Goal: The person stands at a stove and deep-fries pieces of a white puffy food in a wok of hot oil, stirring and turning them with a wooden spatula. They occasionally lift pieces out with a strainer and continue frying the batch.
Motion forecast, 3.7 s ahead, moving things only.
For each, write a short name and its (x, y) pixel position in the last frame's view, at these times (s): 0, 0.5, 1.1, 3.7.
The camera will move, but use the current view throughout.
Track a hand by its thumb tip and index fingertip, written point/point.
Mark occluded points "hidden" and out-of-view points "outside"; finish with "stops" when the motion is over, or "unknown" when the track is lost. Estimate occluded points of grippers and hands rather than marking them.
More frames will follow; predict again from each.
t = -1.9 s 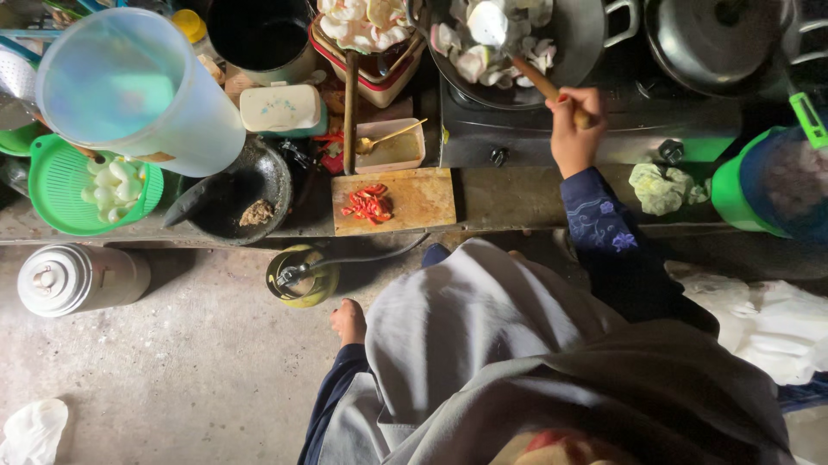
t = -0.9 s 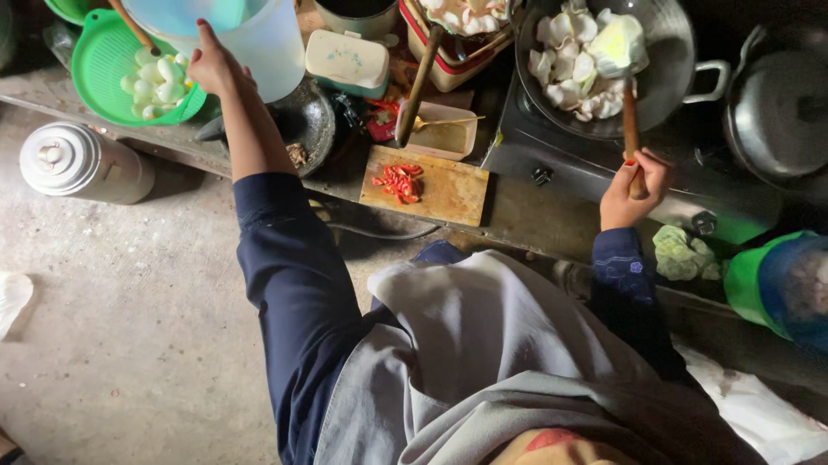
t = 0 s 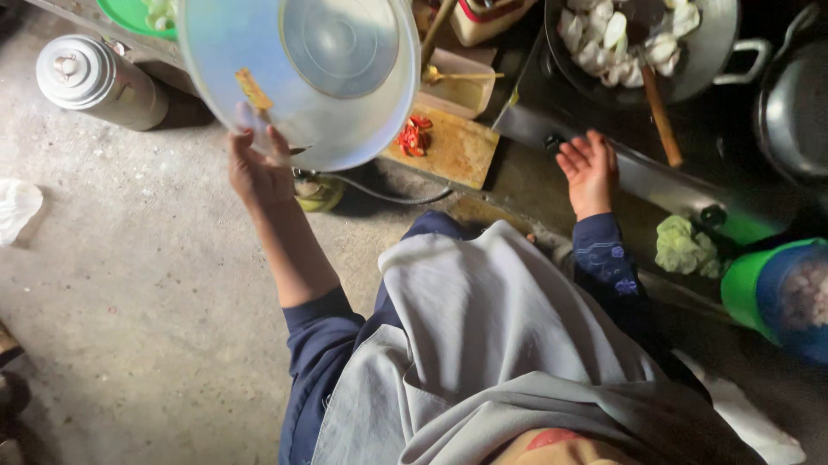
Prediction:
large translucent plastic tub: (304, 71) (539, 240) (626, 326) (721, 456)
left hand: (245, 128)/(238, 105) (376, 254)/(360, 204) (524, 271)/(530, 245) (686, 423)/(685, 394)
right hand: (601, 133)/(591, 127) (584, 310)/(576, 252) (571, 366)/(569, 355) outside

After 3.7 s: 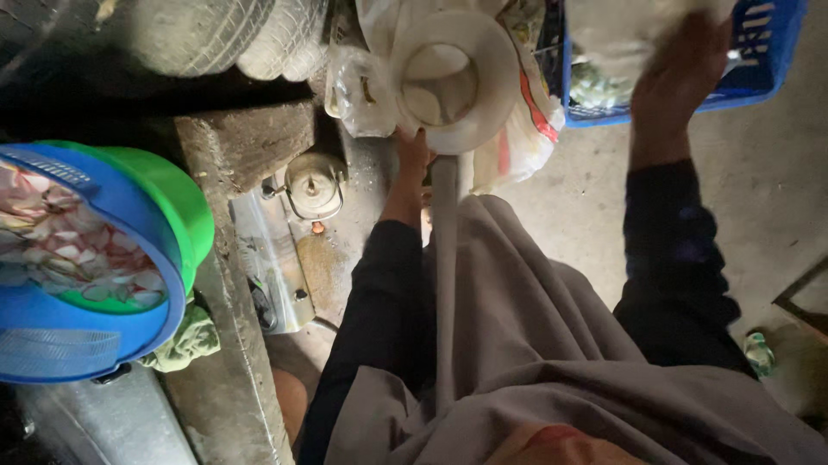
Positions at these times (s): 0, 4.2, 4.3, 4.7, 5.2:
large translucent plastic tub: (452, 81) (447, 108) (447, 108) (450, 110) (454, 115)
clear plastic bag: (627, 36) (438, 99) (438, 105) (442, 102) (439, 109)
left hand: (429, 95)/(387, 78) (416, 82)/(413, 87) (405, 77)/(402, 84) (403, 89)/(414, 100) (397, 105)/(404, 110)

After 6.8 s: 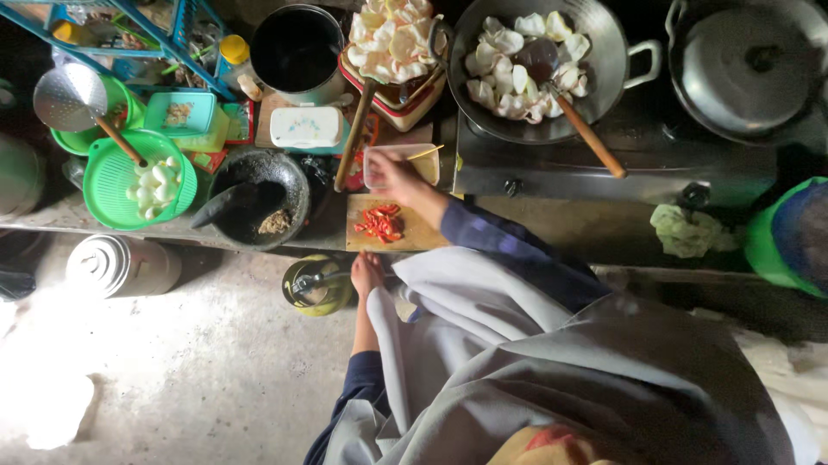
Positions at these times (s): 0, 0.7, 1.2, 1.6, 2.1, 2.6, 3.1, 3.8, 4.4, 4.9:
wooden-handled metal spatula: (565, 106) (581, 105) (558, 100) (544, 88) (551, 109) stops
wire strainer with wooden handle: (367, 90) (369, 91) (363, 92) (339, 80) (361, 69) (458, 81) (522, 115) (572, 90) (687, 182) outside
batch of puffy white crackers: (392, 39) (390, 45) (385, 43) (355, 34) (374, 31) (474, 53) (530, 77) (617, 90) (696, 101) (741, 331)
batch of puffy white crackers: (524, 67) (521, 79) (514, 71) (507, 77) (523, 79) stops
left hand: (355, 238)/(362, 238) (340, 147)/(352, 145) (344, 160)/(356, 162) (327, 155)/(339, 154) (345, 168)/(356, 160) (434, 165)/(444, 169) (509, 180)/(520, 186) (512, 257)/(519, 253) (559, 317)/(559, 321) (634, 382)/(627, 384)
right hand: (350, 131)/(349, 140) (604, 130)/(609, 125) (614, 108)/(615, 107) (596, 114)/(597, 113) (606, 126)/(595, 130) (544, 173)/(542, 171) (513, 171)/(501, 167) (564, 162)/(552, 147) (628, 283)/(627, 258) outside

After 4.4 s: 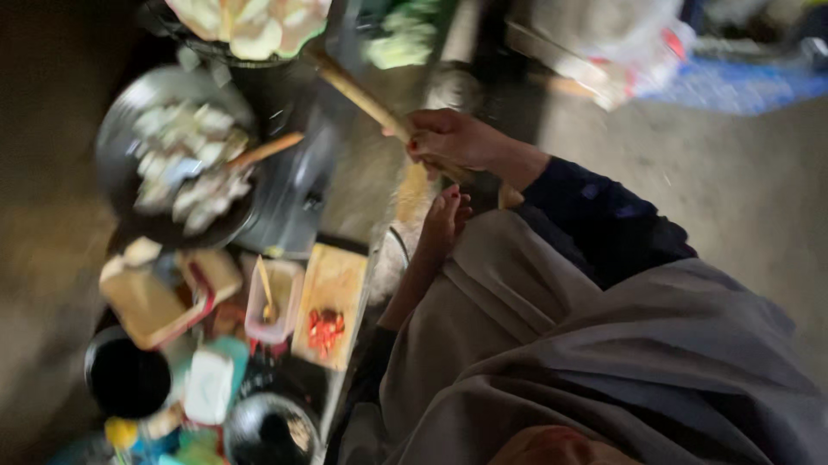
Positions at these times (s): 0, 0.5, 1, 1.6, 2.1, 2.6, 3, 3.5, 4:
wooden-handled metal spatula: (239, 160) (239, 160) (239, 160) (239, 160) (239, 160) (239, 160) (239, 160) (228, 167) (186, 93)
wire strainer with wooden handle: (323, 65) (683, 13) (653, 51) (629, 45) (645, 23) outside outside (154, 256) (164, 230)
batch of puffy white crackers: (248, 23) (506, 20) (676, 18) (624, 18) (610, 8) (610, 8) (610, 8) (610, 8) hidden
left hand: (455, 189)/(462, 185) (546, 120)/(548, 125) (586, 39)/(577, 47) (587, 40)/(577, 48) (592, 34)/(586, 38) (607, 64)/(617, 67) (459, 111)/(468, 112) (284, 292)/(265, 303) (270, 267)/(253, 274)
right hand: (415, 145)/(394, 134) (656, 104)/(652, 92) (629, 103)/(627, 100) (593, 82)/(612, 78) (603, 63)/(626, 58) (619, 50)/(624, 34) (459, 72)/(457, 69) (266, 137)/(266, 126) (220, 85)/(211, 81)

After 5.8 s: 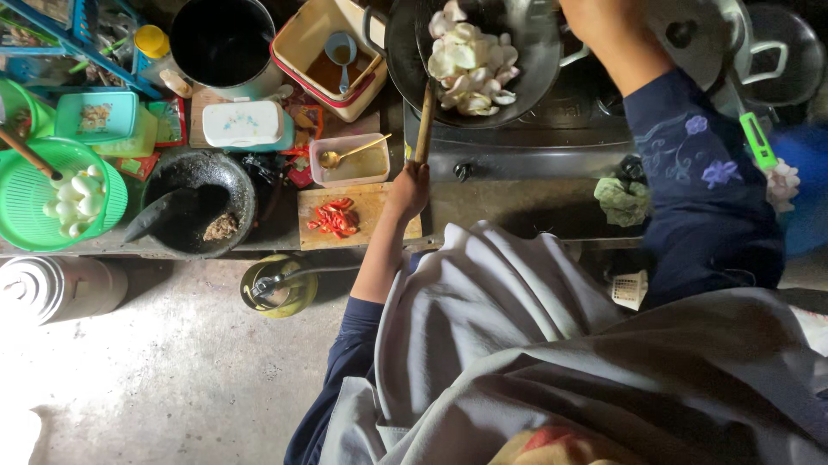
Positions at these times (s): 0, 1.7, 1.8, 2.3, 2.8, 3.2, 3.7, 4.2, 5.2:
wooden-handled metal spatula: hidden (539, 6) outside (566, 44) (549, 79) (503, 113) (566, 83) (505, 54) (527, 61)
wire strainer with wooden handle: (430, 90) (450, 92) (450, 85) (452, 85) (444, 83) (420, 71) (409, 85) (433, 105) (428, 99)
batch of puffy white crackers: (471, 62) (479, 45) (482, 32) (479, 30) (475, 44) (445, 38) (434, 42) (461, 53) (455, 49)
left hand: (426, 162)/(422, 167) (436, 163)/(449, 163) (434, 164)/(449, 163) (431, 164)/(446, 167) (418, 158)/(436, 160) (397, 152)/(416, 154) (390, 160)/(407, 164) (406, 171)/(422, 176) (403, 167)/(419, 172)

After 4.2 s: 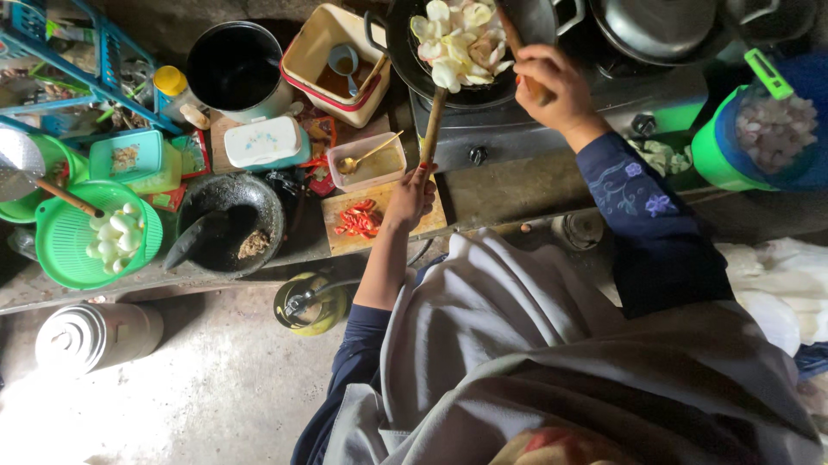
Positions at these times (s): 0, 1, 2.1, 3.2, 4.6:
wooden-handled metal spatula: (508, 26) (529, 31) (525, 21) (525, 59) (537, 39)
wire strainer with wooden handle: (440, 96) (434, 91) (437, 88) (405, 50) (415, 96)
batch of puffy white crackers: (459, 43) (452, 40) (458, 37) (434, 21) (434, 43)
left hand: (423, 163)/(438, 166) (419, 160)/(435, 163) (420, 157)/(434, 161) (389, 141)/(405, 142) (404, 165)/(418, 168)
right hand: (521, 75)/(521, 62) (539, 91)/(543, 80) (530, 76)/(535, 62) (560, 54)/(560, 54) (560, 63)/(571, 56)

